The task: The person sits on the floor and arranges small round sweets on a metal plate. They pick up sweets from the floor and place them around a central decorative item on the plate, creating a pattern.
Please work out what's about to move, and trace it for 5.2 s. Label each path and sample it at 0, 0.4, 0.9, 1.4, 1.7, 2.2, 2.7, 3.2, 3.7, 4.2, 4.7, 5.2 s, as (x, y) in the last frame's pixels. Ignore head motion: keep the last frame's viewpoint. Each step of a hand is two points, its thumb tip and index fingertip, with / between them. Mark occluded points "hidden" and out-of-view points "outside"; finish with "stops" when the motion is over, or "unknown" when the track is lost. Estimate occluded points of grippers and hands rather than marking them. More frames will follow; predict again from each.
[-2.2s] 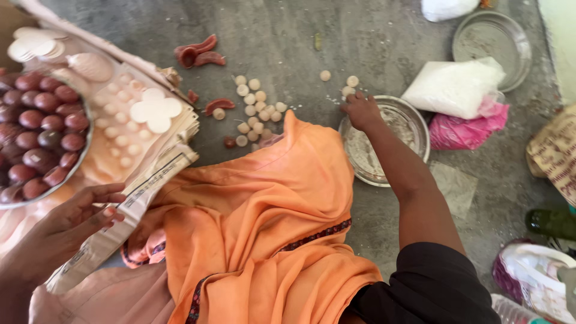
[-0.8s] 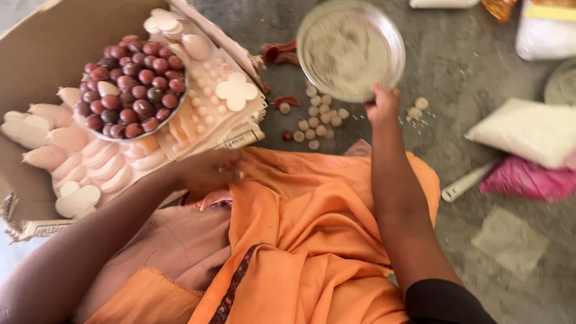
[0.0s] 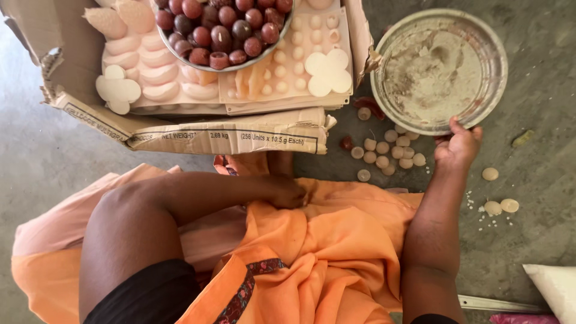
round steel plate: (438, 72) (469, 75) (469, 80) (497, 88) (503, 84) (503, 84) (485, 85) (467, 105) (467, 108) (439, 114) stops
bumpy red ball sweet: (415, 39) (415, 39) (415, 39) (415, 39) (415, 39) (417, 28) (414, 39) (469, 102) (433, 114) stops
red crescent sweet: (433, 54) (433, 54) (433, 54) (433, 54) (433, 54) (433, 54) (433, 54) (433, 54) (426, 55) (418, 52) (434, 96) (426, 97)
small round dark red sweet: (347, 143) hidden hidden hidden hidden (461, 127) hidden hidden hidden hidden hidden hidden
left hand: (300, 205)/(297, 202) (337, 155)/(343, 147) (343, 163)/(351, 154) (338, 169)/(354, 156) (349, 157)/(352, 141) (422, 47)/(420, 37) (414, 51)/(401, 28) (455, 124)/(473, 94) (400, 71)/(405, 49) (402, 70)/(397, 57) (414, 108)/(426, 99) (401, 56)/(426, 27)
right hand: (451, 119)/(463, 115) (479, 120)/(495, 121) (492, 127)/(507, 128) (484, 134)/(499, 137) (479, 120)/(504, 114) (479, 109)/(469, 107) (416, 133)/(428, 120) (469, 135)/(475, 136) (409, 141)/(408, 125) (412, 128)/(410, 126) (454, 132)/(460, 121) (447, 132)/(452, 122)

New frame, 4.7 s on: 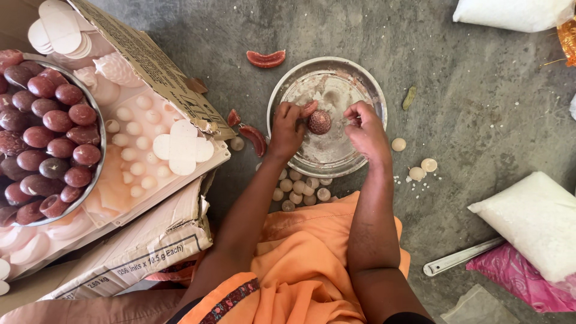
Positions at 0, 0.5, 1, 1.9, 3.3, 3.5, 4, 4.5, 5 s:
red crescent sweet: (265, 59) (267, 58) (322, 81) (335, 101) (337, 106) stops
red crescent sweet: (255, 138) (255, 138) (255, 138) hidden (305, 155) (310, 150) stops
small round dark red sweet: hidden hidden (350, 112) (348, 114) hidden hidden (338, 132) stops
left hand: (299, 124)/(302, 112) (262, 76)/(266, 40) (321, 82)/(333, 79) (263, 119)/(255, 101) (295, 159)/(302, 152) (300, 150)/(309, 150) (303, 159)/(299, 140) (297, 132)/(293, 122) (299, 126)/(294, 115)
right hand: (347, 128)/(346, 116) (342, 130)/(340, 118) (347, 120)/(347, 106) (346, 120)/(345, 105) (318, 161)/(310, 142) (321, 148)/(319, 143) (335, 158)/(326, 146) (330, 139)/(335, 131) (337, 138)/(342, 128)

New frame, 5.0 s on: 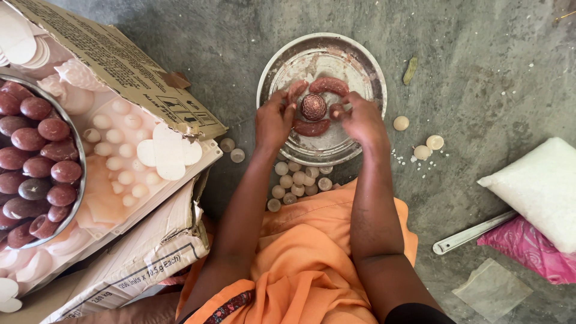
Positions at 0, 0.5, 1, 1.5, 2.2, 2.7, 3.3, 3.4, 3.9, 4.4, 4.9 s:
small round cream sweet: (237, 155) (237, 155) (237, 155) (237, 155) (250, 164) (258, 169) (300, 148) (309, 142) (342, 130) (334, 129) (336, 130)
small round cream sweet: (227, 145) (227, 145) (227, 145) (227, 145) (238, 155) (244, 162) (280, 139) (285, 140) hidden hidden hidden
left hand: (293, 106)/(287, 94) (286, 107)/(293, 91) (300, 124)/(297, 106) (266, 208)/(265, 192) (229, 177)/(226, 145) (262, 174)/(260, 160) (287, 140)/(279, 131) (292, 140)/(283, 131) (258, 151)/(245, 127) (266, 153)/(254, 131) (271, 152)/(260, 135)
right hand: (335, 115)/(340, 103) (317, 127)/(311, 104) (340, 101)/(340, 87) (338, 101)/(332, 84) (374, 94)/(381, 74) (381, 115)/(391, 93) (297, 154)/(294, 134) (301, 155)/(299, 142) (342, 136)/(343, 124) (335, 140)/(341, 121) (331, 129)/(340, 112)

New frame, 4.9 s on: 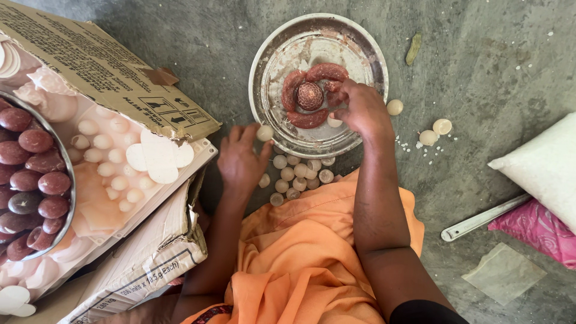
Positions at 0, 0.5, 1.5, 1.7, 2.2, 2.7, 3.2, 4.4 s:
small round cream sweet: (265, 133) (282, 117) stops
small round cream sweet: hidden (263, 121) (272, 98) (277, 100) stops
small round cream sweet: hidden (258, 130) (265, 105) (267, 100) (276, 77) (278, 79) (277, 86) (277, 86)
left hand: (270, 145)/(258, 127) (268, 126)/(265, 111) (277, 108)/(268, 89) (267, 80)/(275, 80) (277, 87)/(284, 63) (285, 87)/(280, 68) (296, 178)/(298, 172) (354, 249)/(359, 243)
right hand: (333, 117)/(342, 98) (327, 110)/(339, 91) (326, 105)/(337, 89) (327, 104)/(338, 89) (329, 99)/(336, 86) (369, 91)/(380, 78) (408, 104)/(409, 95) (406, 141)/(422, 124)

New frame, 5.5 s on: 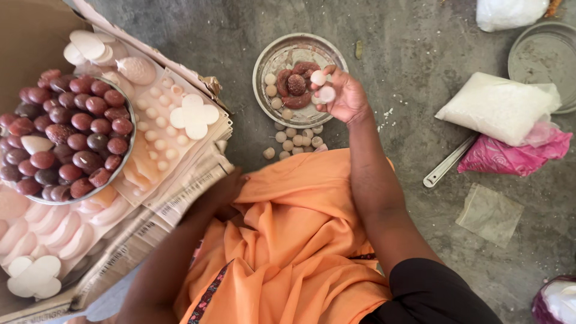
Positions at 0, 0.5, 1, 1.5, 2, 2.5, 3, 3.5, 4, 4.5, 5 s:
small round cream sweet: (318, 77) (294, 82) (289, 85) (300, 101) (293, 108) stops
small round cream sweet: (327, 94) (311, 99) hidden hidden hidden hidden (318, 78) (310, 84) stops
left hand: (241, 187)/(244, 182) (208, 163)/(205, 155) (208, 164)/(205, 156) (266, 153)/(258, 144) (261, 140)/(254, 132) (272, 127)/(259, 114) (279, 137)/(272, 124) (271, 142)/(264, 135) (246, 208)/(244, 202) (226, 174)/(222, 167) (282, 135)/(275, 126)
right hand: (333, 79)/(328, 73) (296, 80)/(301, 79) (285, 90)/(286, 85) (299, 110)/(294, 100) (303, 112)/(290, 106) (272, 120)/(266, 115) (313, 81)/(319, 73) (305, 79)/(314, 74) (298, 75)/(298, 68) (314, 71)/(318, 61) (313, 75)/(317, 61)

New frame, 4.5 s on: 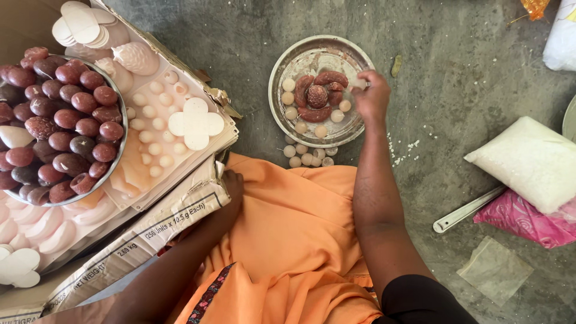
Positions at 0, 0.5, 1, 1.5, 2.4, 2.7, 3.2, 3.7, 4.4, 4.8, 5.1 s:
small round cream sweet: (359, 85) (351, 90) (346, 90) (350, 84) (346, 81) (349, 83) (346, 83) (348, 82) (348, 84) (347, 83) hidden
small round cream sweet: hidden hidden (288, 148) (296, 78) (298, 65) stops
small round cream sweet: hidden hidden hidden hidden hidden hidden (283, 131) (310, 65) stops
small round cream sweet: hidden hidden hidden hidden hidden hidden hidden hidden hidden (294, 151) (309, 94)
left hand: (234, 185)/(231, 177) (303, 156)/(297, 143) (290, 154)/(288, 145) (296, 88)/(297, 74) (299, 99)/(296, 92) (290, 142)/(284, 128) (288, 142)/(281, 128) (313, 74)/(308, 61) (303, 148)/(288, 151) (302, 151)/(288, 152) (310, 99)/(304, 83)
right hand: (353, 87)/(360, 76) (350, 90)/(357, 74) (344, 84)/(348, 70) (338, 83)/(341, 69) (332, 82)/(336, 68) (332, 81)/(332, 68) (332, 83)/(337, 70) (334, 83)/(340, 67) (334, 84)/(339, 69) (333, 84)/(339, 69) (344, 80)/(349, 65)

